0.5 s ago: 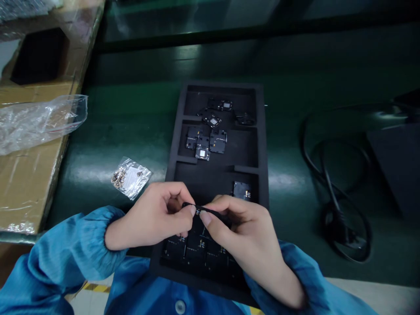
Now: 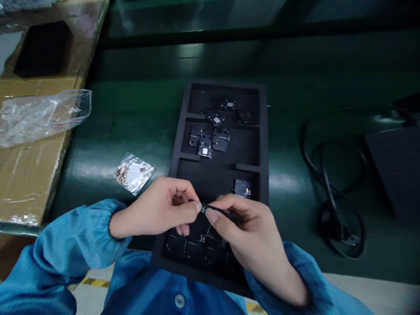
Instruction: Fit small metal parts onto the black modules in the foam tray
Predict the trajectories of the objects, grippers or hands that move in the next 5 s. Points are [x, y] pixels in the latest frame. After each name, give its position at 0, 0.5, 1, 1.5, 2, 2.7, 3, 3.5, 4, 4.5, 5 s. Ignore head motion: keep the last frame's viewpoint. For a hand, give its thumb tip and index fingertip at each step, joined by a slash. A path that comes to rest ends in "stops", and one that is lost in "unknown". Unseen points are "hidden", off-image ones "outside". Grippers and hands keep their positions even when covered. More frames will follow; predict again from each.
black module with gold contacts: [209, 216] [212, 236] [214, 239] [209, 224] [208, 221] [210, 217] [209, 220] [209, 220] [209, 215] [209, 201] [202, 206]
left hand: [203, 209]/[196, 213] [201, 207]/[192, 227] [201, 212]/[189, 234] [201, 226]/[207, 226] [199, 224]/[199, 229] [199, 217]/[199, 223] [200, 220]/[198, 226] [198, 220]/[197, 226] [199, 215]/[199, 221] [196, 207]/[198, 209] [197, 219]/[197, 223]
right hand: [204, 210]/[206, 215] [204, 216]/[207, 228] [204, 215]/[206, 229] [216, 229]/[215, 237] [210, 225]/[207, 230] [208, 219]/[206, 226] [208, 221]/[207, 226] [206, 222]/[206, 227] [206, 216]/[205, 222] [208, 209]/[209, 206] [205, 214]/[206, 218]

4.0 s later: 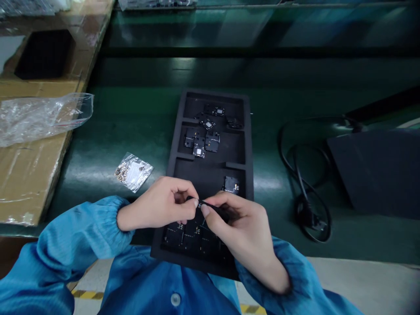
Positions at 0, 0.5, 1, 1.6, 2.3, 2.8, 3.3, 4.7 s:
black module with gold contacts: [204, 209] [206, 198] [201, 202] [210, 260] [218, 191] hidden hidden [254, 192]
black module with gold contacts: [231, 185] [231, 185] [231, 185] [231, 185] [231, 185] [237, 192] [276, 214] [307, 255]
left hand: [197, 204]/[196, 209] [194, 198]/[195, 199] [195, 207]/[195, 212] [201, 256]/[200, 262] [222, 184]/[214, 186] [232, 199]/[238, 181] [284, 206]/[271, 194] [291, 221]/[291, 224]
right hand: [203, 204]/[202, 209] [204, 198]/[205, 196] [202, 202]/[203, 205] [211, 261]/[212, 266] [267, 223]/[264, 221] [266, 214]/[261, 213] [305, 225]/[308, 200] [359, 259]/[316, 226]

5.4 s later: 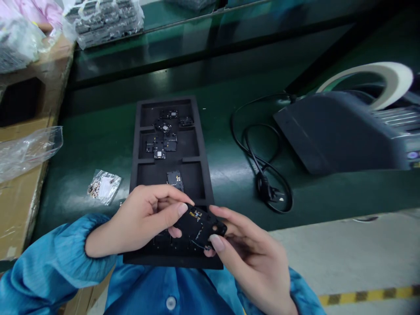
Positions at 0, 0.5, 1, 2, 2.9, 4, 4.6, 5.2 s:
black module with gold contacts: [175, 180] [175, 180] [176, 183] [178, 186] [173, 187] [132, 187] stops
black module with gold contacts: [200, 227] [197, 216] [194, 183] [191, 180] stops
black module with gold contacts: [170, 142] [170, 142] [170, 142] [170, 142] [170, 142] [173, 140] [133, 188] [137, 189]
left hand: [187, 205]/[191, 207] [185, 201]/[189, 194] [195, 176]/[197, 175] [180, 193]/[191, 171] [176, 194]/[181, 169] [91, 168]/[90, 160] [128, 192]/[129, 194] [128, 188]/[137, 184]
right hand: [211, 231]/[213, 208] [212, 216]/[216, 192] [217, 195]/[219, 183] [215, 194]/[215, 184] [213, 195]/[215, 185] [172, 149]/[164, 129] [135, 197]/[117, 171] [134, 185]/[139, 176]

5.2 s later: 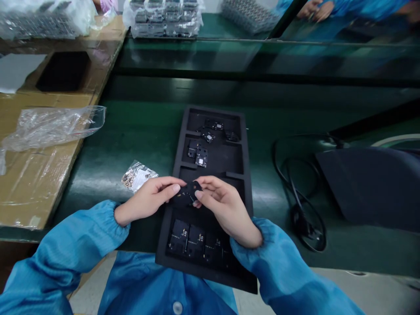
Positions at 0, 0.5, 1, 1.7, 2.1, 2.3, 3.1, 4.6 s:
tiny metal part: [153, 201] [153, 201] [153, 201] [153, 201] hidden hidden hidden [181, 197]
left hand: [181, 191]/[186, 188] [182, 197]/[181, 190] [180, 194]/[180, 186] [146, 200]/[149, 197] [152, 201]/[148, 204] [151, 199]/[148, 202] [148, 203]/[150, 207] [182, 197]/[181, 197]
right hand: [195, 190]/[195, 182] [196, 196]/[197, 183] [194, 200]/[195, 188] [187, 196]/[192, 189] [185, 199]/[190, 192] [186, 200]/[189, 193] [188, 199]/[191, 181] [192, 207]/[192, 182]

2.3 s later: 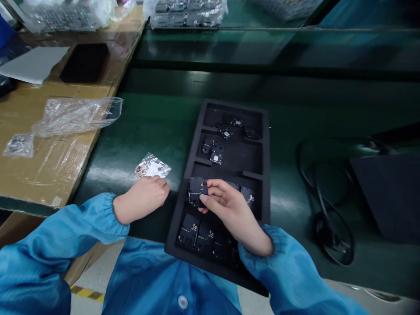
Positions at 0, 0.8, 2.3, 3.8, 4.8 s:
black module with gold contacts: [198, 191] [202, 191] [204, 196] [209, 203] [206, 200]
tiny metal part: hidden hidden [196, 191] hidden [206, 198]
left hand: [163, 192]/[160, 194] [161, 195]/[162, 199] [198, 192]/[196, 191] [203, 198]/[208, 200] [202, 195]/[198, 187]
right hand: [200, 195]/[204, 188] [203, 195]/[207, 177] [207, 202]/[209, 177] [211, 209]/[209, 182] [212, 204]/[206, 185]

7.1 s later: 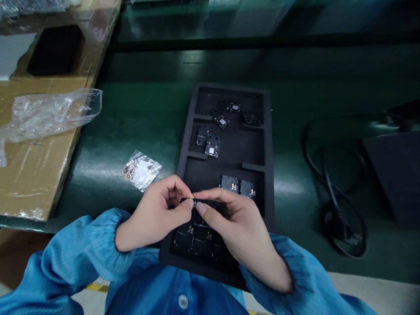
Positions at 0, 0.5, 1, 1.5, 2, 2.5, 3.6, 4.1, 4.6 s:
black module with gold contacts: [198, 208] [199, 209] [199, 210] [199, 209] [210, 208] [207, 203] [213, 218] stops
tiny metal part: [195, 203] [196, 203] [196, 203] [197, 203] hidden hidden [211, 211] stops
left hand: [193, 202]/[191, 202] [194, 203]/[190, 202] [194, 203]/[190, 202] [193, 203]/[190, 203] [208, 202]/[209, 197] [204, 201]/[205, 198] [206, 217]/[202, 210] [205, 217]/[206, 210] [206, 210]/[206, 208]
right hand: [197, 203]/[192, 197] [200, 205]/[194, 200] [199, 203]/[194, 199] [201, 203]/[194, 200] [206, 199]/[208, 201] [209, 194]/[206, 197] [219, 211]/[211, 211] [215, 210]/[208, 211] [215, 211]/[206, 212]

